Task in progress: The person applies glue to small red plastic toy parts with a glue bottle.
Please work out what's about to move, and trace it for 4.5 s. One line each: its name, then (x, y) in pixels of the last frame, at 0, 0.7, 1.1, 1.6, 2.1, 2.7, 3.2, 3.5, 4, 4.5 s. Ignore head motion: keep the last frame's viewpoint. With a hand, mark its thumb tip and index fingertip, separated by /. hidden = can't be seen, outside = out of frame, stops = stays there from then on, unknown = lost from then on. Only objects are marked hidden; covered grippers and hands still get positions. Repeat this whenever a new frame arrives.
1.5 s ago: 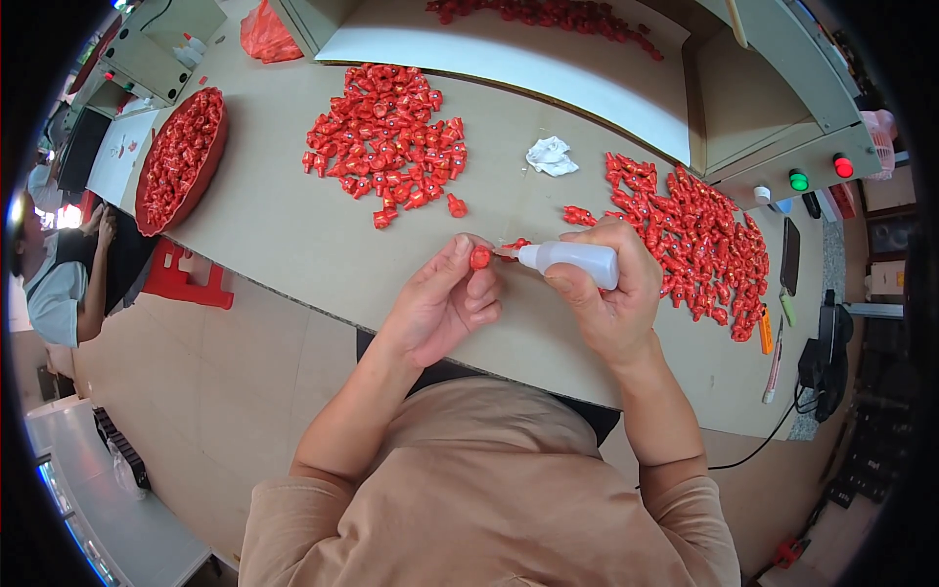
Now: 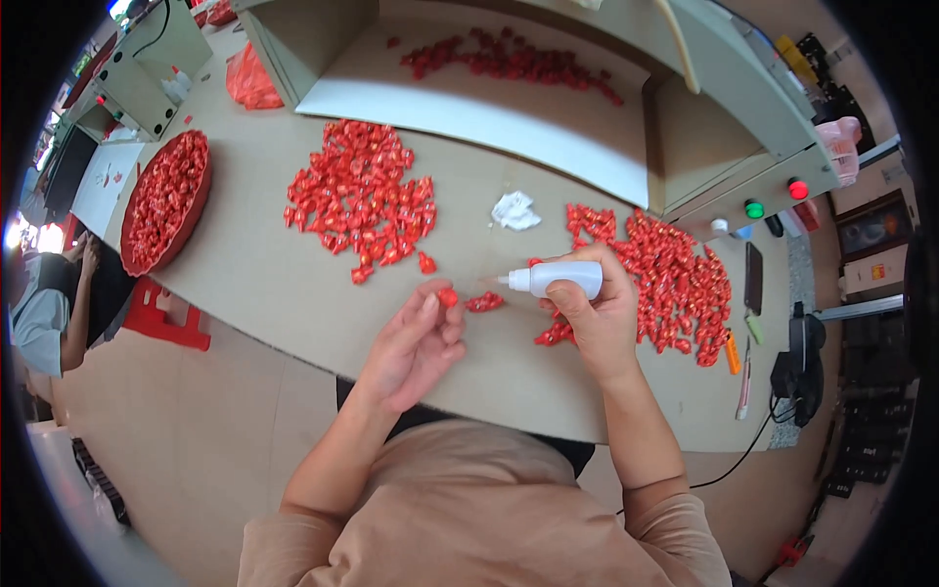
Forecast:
white plastic glue bottle: (559, 279) (571, 73) (582, 131) (556, 286) (535, 294) (534, 299) (562, 331) (566, 332) (569, 324) (572, 316)
red plastic toy body: (446, 296) (451, 314) (457, 311) (458, 302) (467, 304) (466, 305) (497, 337) (502, 343) (501, 339) (506, 334)
small red plastic toy part: hidden hidden (548, 118) (496, 291) (473, 299) (476, 303) (510, 336) (516, 340) (521, 334) (526, 329)
left hand: (426, 295)/(448, 289) (430, 308)/(454, 308) (436, 310)/(459, 303) (435, 303)/(462, 290) (447, 309)/(461, 295) (450, 310)/(461, 296) (484, 340)/(491, 331) (490, 350)/(496, 341) (493, 349)/(495, 341) (496, 345)/(500, 339)
right hand: (540, 289)/(558, 275) (554, 77)/(564, 63) (554, 120)/(558, 120) (510, 291)/(509, 274) (483, 303)/(489, 295) (482, 305)/(486, 300) (512, 341)/(517, 331) (516, 345)/(522, 338) unknown

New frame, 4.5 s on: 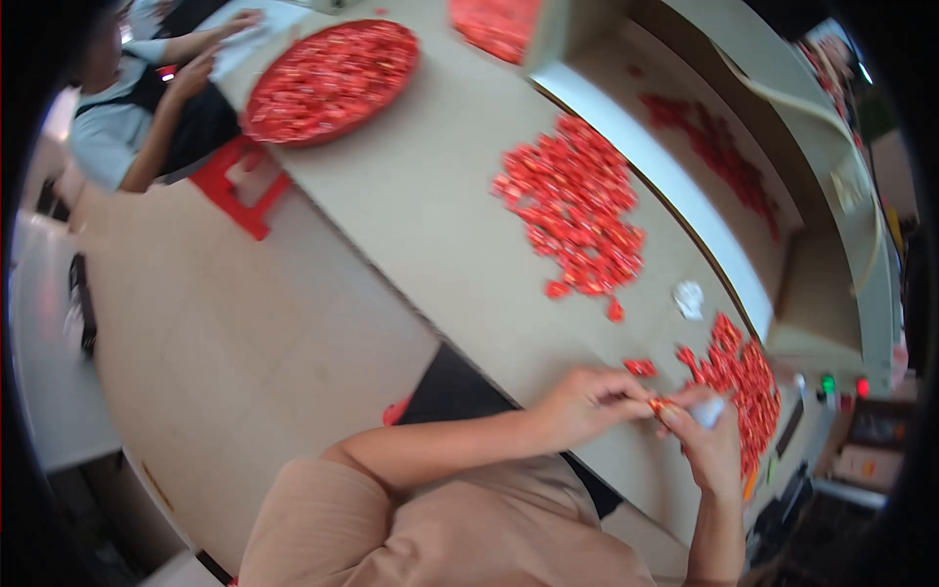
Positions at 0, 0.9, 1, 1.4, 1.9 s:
red plastic toy body: (654, 404) (652, 397) (652, 395) (654, 397) (644, 376)
small red plastic toy part: (666, 405) (662, 397) (663, 395) (666, 399) (659, 382)
left hand: (644, 409)/(646, 405) (642, 399)/(643, 398) (642, 396)/(643, 395) (644, 401)/(647, 397) (635, 376)/(642, 363)
right hand: (665, 413)/(668, 408) (663, 399)/(669, 397) (663, 398)/(668, 396) (669, 405)/(663, 396) (668, 390)/(662, 371)

